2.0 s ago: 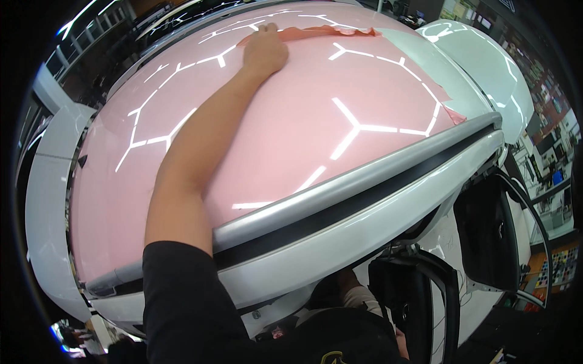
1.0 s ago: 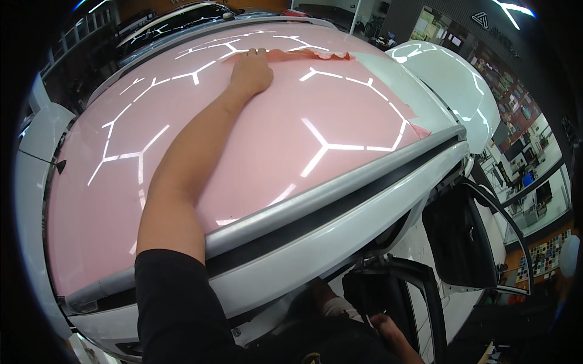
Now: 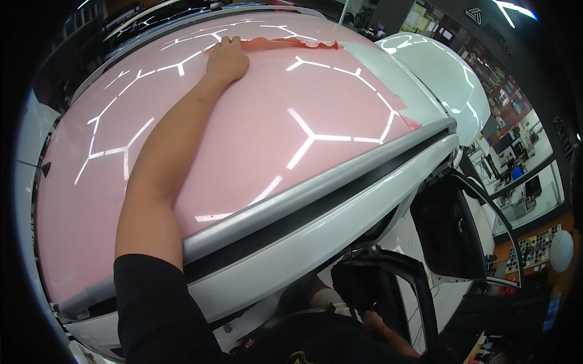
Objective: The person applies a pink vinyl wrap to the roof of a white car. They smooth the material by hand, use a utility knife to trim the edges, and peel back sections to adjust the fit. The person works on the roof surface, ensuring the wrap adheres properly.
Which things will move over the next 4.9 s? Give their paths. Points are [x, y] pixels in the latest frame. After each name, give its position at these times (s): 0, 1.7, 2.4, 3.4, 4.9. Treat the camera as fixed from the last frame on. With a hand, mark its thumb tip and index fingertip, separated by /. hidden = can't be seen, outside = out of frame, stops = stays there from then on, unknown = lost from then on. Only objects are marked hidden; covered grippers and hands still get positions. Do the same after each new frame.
pink vinyl wrap: [241, 123] [238, 125] [240, 120] [259, 121] [263, 125]
silver utility knife: [358, 315] [356, 300] [385, 80] [295, 52] [288, 45]
left hand: [241, 54]/[237, 40] [240, 54]/[237, 41] [252, 46]/[248, 28] [279, 31]/[276, 28] [272, 28]/[268, 25]
right hand: [362, 321]/[363, 320] [366, 292]/[373, 278] [370, 102]/[366, 82] [305, 60]/[307, 62] [303, 44]/[307, 48]

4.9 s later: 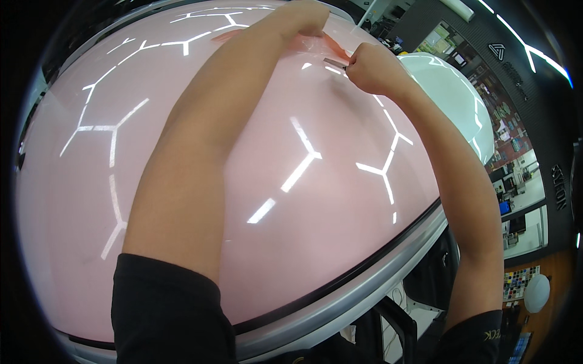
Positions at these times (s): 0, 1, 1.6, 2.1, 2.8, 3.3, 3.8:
pink vinyl wrap: [273, 136] [276, 131] [264, 109] [261, 142] stops
silver utility knife: [336, 64] [427, 220] [432, 60] [513, 178] [355, 352] hidden hidden
left hand: [315, 32]/[310, 26] [310, 40]/[307, 34] [307, 25]/[307, 24] [291, 126]/[293, 96] [305, 143]/[293, 122] [297, 141]/[273, 124] [302, 146]/[286, 127]
right hand: [356, 69]/[358, 73] [455, 222]/[455, 224] [454, 89]/[441, 72] [509, 214]/[518, 187] [354, 362]/[356, 357] [362, 357]/[361, 351] [347, 342]/[343, 337]

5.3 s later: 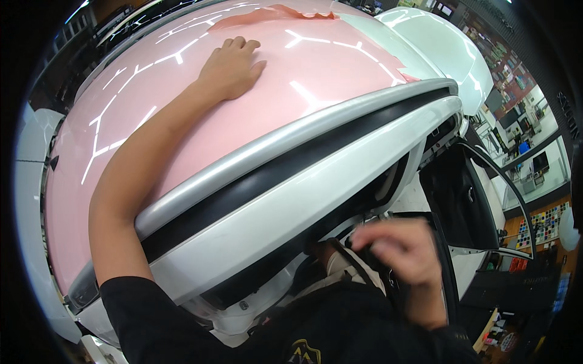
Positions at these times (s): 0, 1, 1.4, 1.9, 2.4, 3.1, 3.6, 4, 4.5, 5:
left hand: [263, 61]/[258, 44] [268, 14]/[257, 14] [268, 7]/[261, 12] [268, 8]/[263, 11] [271, 7]/[265, 11] [270, 5]/[264, 13] [275, 11]/[267, 16] [267, 7]/[260, 15] [266, 8]/[257, 15] [264, 9]/[254, 14]
right hand: [382, 242]/[368, 233] [273, 12]/[275, 11] [279, 5]/[285, 11] [281, 13]/[284, 10] [278, 14]/[280, 12] [277, 5]/[283, 7] [277, 9]/[279, 12] [292, 2]/[294, 8] [285, 9]/[287, 10] [293, 15]/[287, 14]

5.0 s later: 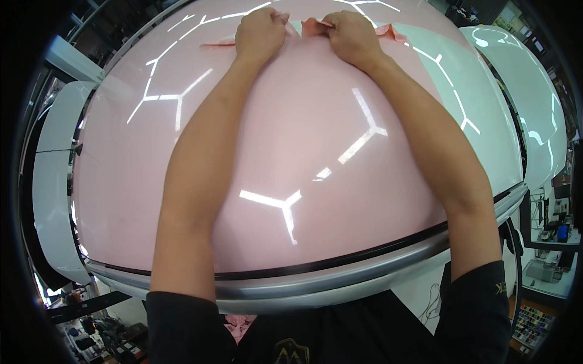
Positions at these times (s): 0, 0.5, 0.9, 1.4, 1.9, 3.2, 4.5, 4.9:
pink vinyl wrap: [287, 127] [282, 130] [279, 130] [282, 131] [282, 133] [298, 122] [288, 130] [282, 127]
left hand: [287, 15]/[276, 20] [284, 9]/[280, 16] [275, 7]/[272, 16] [278, 7]/[276, 17] [270, 7]/[266, 19] [337, 31]/[325, 26] [336, 43]/[322, 37] [322, 23]/[321, 22]
right hand: [330, 29]/[323, 24] [333, 25]/[331, 27] [325, 16]/[320, 10] [313, 33]/[313, 33] [322, 33]/[317, 33] [364, 37]/[348, 28] [376, 50]/[362, 43] [351, 30]/[343, 7]

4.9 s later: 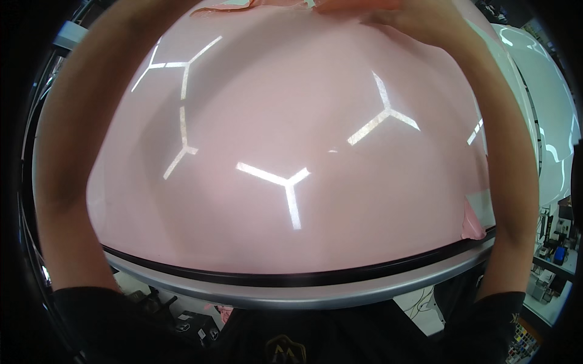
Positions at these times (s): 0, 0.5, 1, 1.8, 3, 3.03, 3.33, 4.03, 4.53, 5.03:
pink vinyl wrap: [282, 105] [288, 104] [290, 108] [318, 97] [345, 85] [342, 86] [337, 94] [326, 94] [337, 108] [291, 102]
left hand: outside outside [329, 0]/[333, 4] outside [401, 37]/[391, 35] [402, 38]/[391, 37] [402, 56]/[381, 47] [387, 25]/[375, 21] [392, 39]/[382, 38] outside
right hand: outside outside outside [403, 13]/outside [433, 27]/[434, 48] [434, 29]/[436, 51] [433, 41]/[437, 72] [441, 14]/[420, 47] [420, 6]/[408, 14] [407, 11]/[404, 15]

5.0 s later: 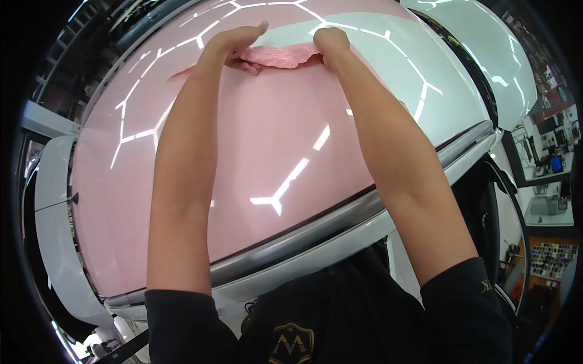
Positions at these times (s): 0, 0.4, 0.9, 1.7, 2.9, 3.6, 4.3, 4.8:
pink vinyl wrap: [260, 127] [278, 139] [269, 133] [278, 132] [280, 143] [290, 128] [305, 130] [316, 134]
left hand: [267, 25]/[253, 45] [294, 51]/[298, 55] [281, 56]/[280, 65] [280, 61]/[281, 68] [275, 56]/[280, 61] [288, 41]/[284, 47] [302, 51]/[306, 54] [306, 56]/[309, 59]
right hand: [318, 34]/[318, 37] [346, 47]/[346, 50] [336, 42]/[336, 54] [321, 42]/[325, 57] [318, 38]/[315, 51] [324, 48]/[322, 50] [329, 46]/[325, 53] [339, 53]/[333, 60]

